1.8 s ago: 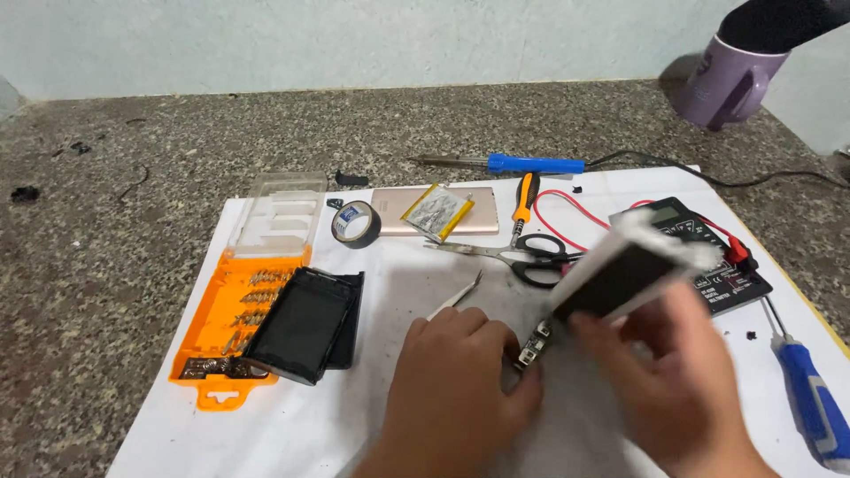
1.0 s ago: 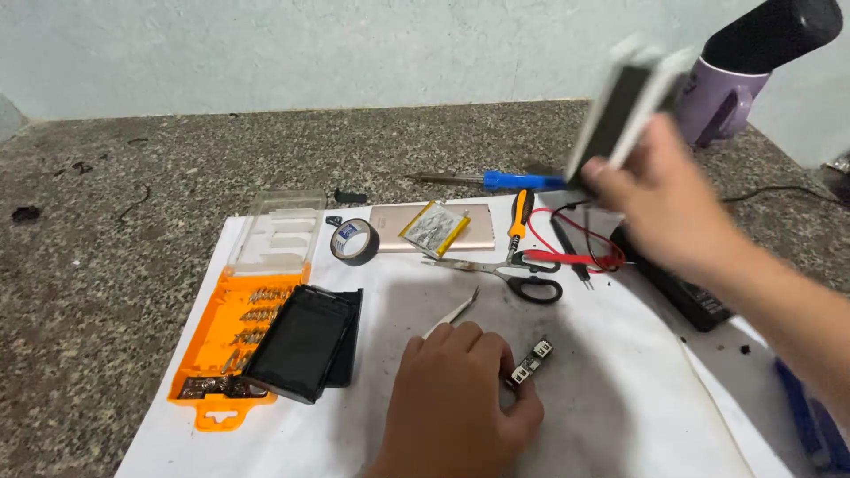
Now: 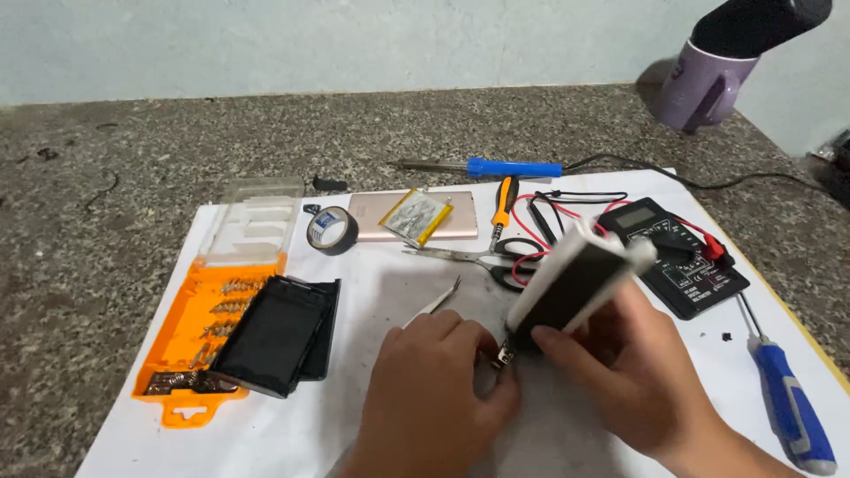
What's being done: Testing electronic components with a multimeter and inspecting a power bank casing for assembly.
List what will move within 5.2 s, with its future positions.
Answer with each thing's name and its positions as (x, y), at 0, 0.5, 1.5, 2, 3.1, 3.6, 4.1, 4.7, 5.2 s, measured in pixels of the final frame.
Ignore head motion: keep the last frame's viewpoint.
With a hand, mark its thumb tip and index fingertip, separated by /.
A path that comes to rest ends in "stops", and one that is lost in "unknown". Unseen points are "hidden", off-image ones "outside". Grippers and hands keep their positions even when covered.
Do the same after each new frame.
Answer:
white and black power bank casing: (575, 283) (573, 309) (569, 288) (581, 302) (593, 282) (583, 294) (581, 293) (585, 310) (609, 272)
small USB circuit board: (506, 352) (505, 350) (507, 344) (498, 346) (510, 334) (504, 341) (503, 339) (510, 335) (516, 327)
left hand: (509, 375)/(493, 360) (509, 372)/(489, 364) (509, 370)/(486, 368) (507, 367)/(493, 350) (506, 365)/(489, 367) (508, 364)/(487, 372) (508, 365)/(486, 366) (511, 367)/(491, 366) (513, 364)/(502, 336)
right hand: (542, 339)/(549, 289) (542, 340)/(551, 296) (551, 335)/(551, 294) (543, 344)/(537, 310) (556, 336)/(561, 291) (543, 335)/(533, 294) (543, 342)/(535, 292) (547, 320)/(540, 271) (567, 309)/(573, 254)

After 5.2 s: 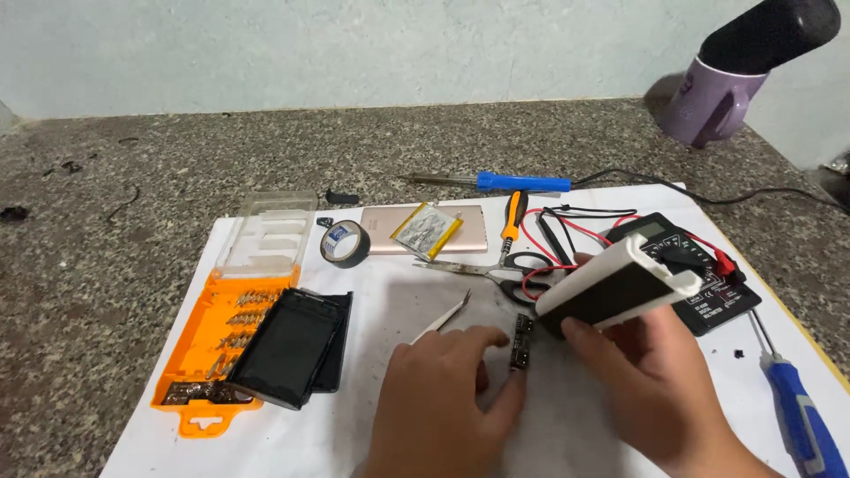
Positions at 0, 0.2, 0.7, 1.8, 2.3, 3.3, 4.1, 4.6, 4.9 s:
white and black power bank casing: (614, 288) (597, 291) (596, 294) (574, 306) (585, 307) (609, 303) (599, 309) stops
small USB circuit board: (522, 343) (523, 346) (524, 363) (520, 366) (521, 372) (512, 341) (512, 341) (512, 346) (510, 356)
left hand: (519, 379)/(508, 351) (525, 385)/(520, 351) (545, 406)/(507, 342) (538, 409)/(512, 336) (536, 407)/(513, 335) (503, 367)/(502, 323) (506, 369)/(509, 345) (506, 369)/(507, 337) (503, 373)/(498, 308)
right hand: (573, 325)/(578, 269) (561, 339)/(560, 303) (564, 341)/(560, 299) (556, 353)/(550, 314) (559, 359)/(557, 304) (553, 348)/(557, 304) (549, 351)/(552, 291) (556, 359)/(558, 314) (549, 364)/(542, 297)

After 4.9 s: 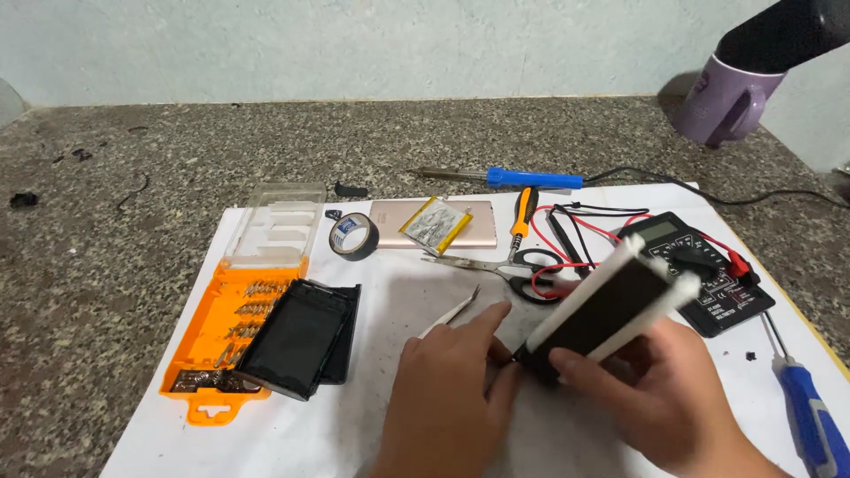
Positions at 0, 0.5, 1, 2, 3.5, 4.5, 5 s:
white and black power bank casing: (606, 309) (610, 304) (625, 290) (612, 302) (605, 302) (589, 306) (583, 308)
left hand: (512, 370)/(508, 305) (515, 371)/(522, 343) (526, 373)/(516, 349) stops
right hand: (560, 362)/(553, 295) (561, 357)/(553, 297) (570, 338)/(579, 311) (568, 341)/(561, 295) (569, 326)/(559, 288) (557, 357)/(561, 318) (552, 354)/(558, 306)

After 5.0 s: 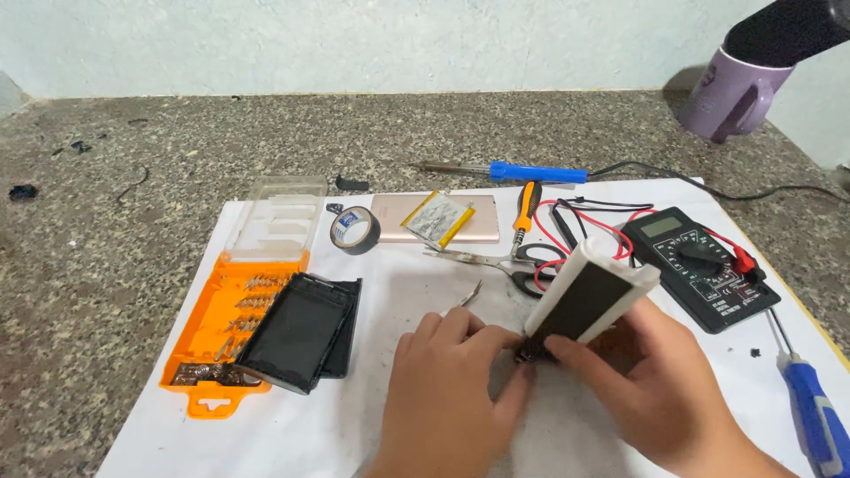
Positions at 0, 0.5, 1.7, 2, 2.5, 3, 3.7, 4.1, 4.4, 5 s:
white and black power bank casing: (586, 303) (591, 294) (587, 299) (616, 288) (589, 301) (594, 296) (603, 289) (604, 285) (623, 277) (616, 284)
small USB circuit board: (525, 353) (530, 351) (539, 347) (538, 349) (538, 351) (546, 362) (545, 358) (544, 356) (544, 354) (530, 365)
left hand: (526, 370)/(516, 350) (527, 371)/(519, 355) (525, 375)/(535, 336) (529, 376)/(536, 341) (530, 374)/(536, 341) (528, 377)/(528, 354) (543, 400)/(550, 369) (549, 399)/(554, 362) (548, 401)/(561, 384) (533, 376)/(521, 361)
right hand: (554, 350)/(560, 301) (558, 339)/(564, 296) (567, 349)/(564, 308) (572, 340)/(579, 296) (566, 351)/(565, 312) (563, 343)/(565, 304) (574, 337)/(577, 315) (580, 335)/(572, 308) (590, 324)/(583, 295) (579, 338)/(569, 293)

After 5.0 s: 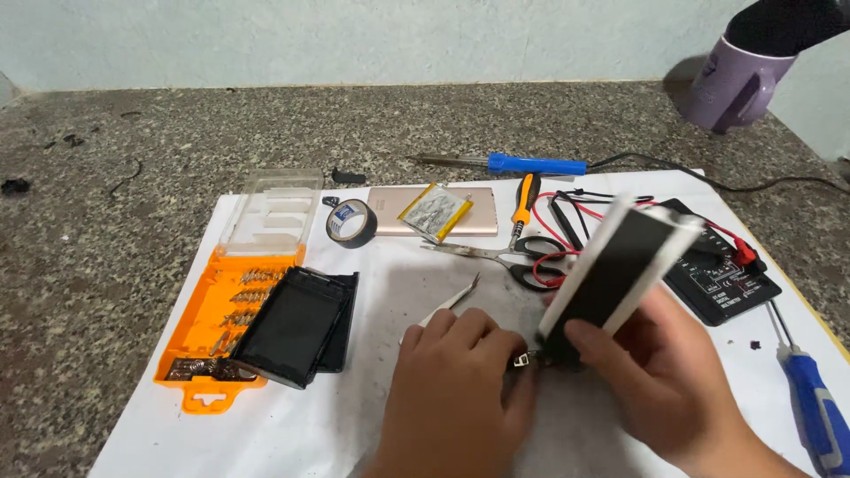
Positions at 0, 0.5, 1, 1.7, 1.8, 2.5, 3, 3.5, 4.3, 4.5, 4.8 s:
white and black power bank casing: (615, 276) (609, 286) (597, 290) (605, 316) (607, 314) (603, 294) (590, 312) (586, 306) (610, 310) (588, 310) (592, 318)
left hand: (531, 370)/(519, 355) (535, 369)/(506, 359) (546, 380)/(502, 377) (541, 384)/(498, 378) (526, 383)/(500, 372) (544, 385)/(502, 382) (533, 382)/(503, 382) (544, 385)/(502, 380) (531, 386)/(500, 381) (533, 381)/(501, 377) (543, 385)/(503, 382)
right hand: (577, 331)/(568, 286) (568, 341)/(572, 283) (565, 346)/(570, 297) (568, 370)/(570, 313) (556, 367)/(561, 297) (571, 354)/(587, 331) (554, 365)/(552, 325) (560, 358)/(572, 332) (562, 360)/(555, 307) (552, 359)/(558, 329) (554, 363)/(550, 333)

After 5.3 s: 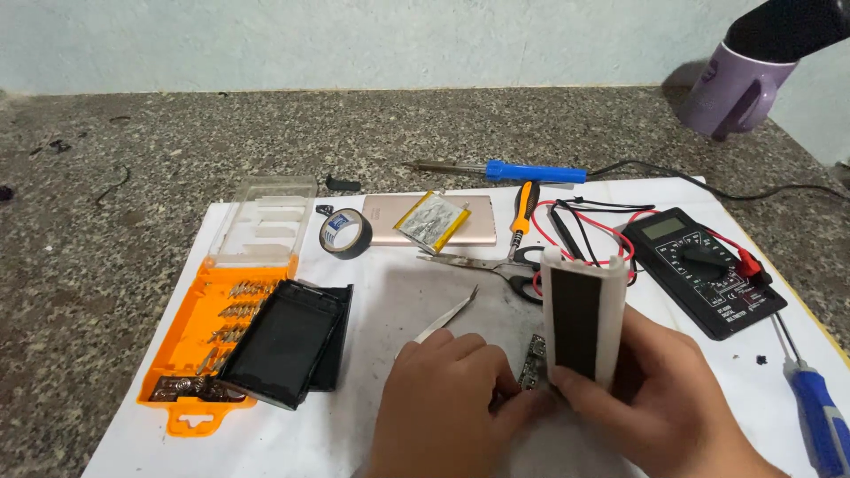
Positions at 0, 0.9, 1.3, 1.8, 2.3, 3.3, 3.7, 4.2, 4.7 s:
white and black power bank casing: (583, 321) (594, 322) (590, 320) (600, 319) (589, 330) (611, 315) (612, 324) (602, 325) (590, 309)
right hand: (557, 375)/(564, 350) (552, 380)/(552, 344) (553, 378)/(559, 345) (560, 378)/(575, 354) (548, 380)/(548, 325) (568, 370)/(590, 356) (568, 378)/(586, 364) (555, 377)/(564, 342) (565, 353)/(573, 334)

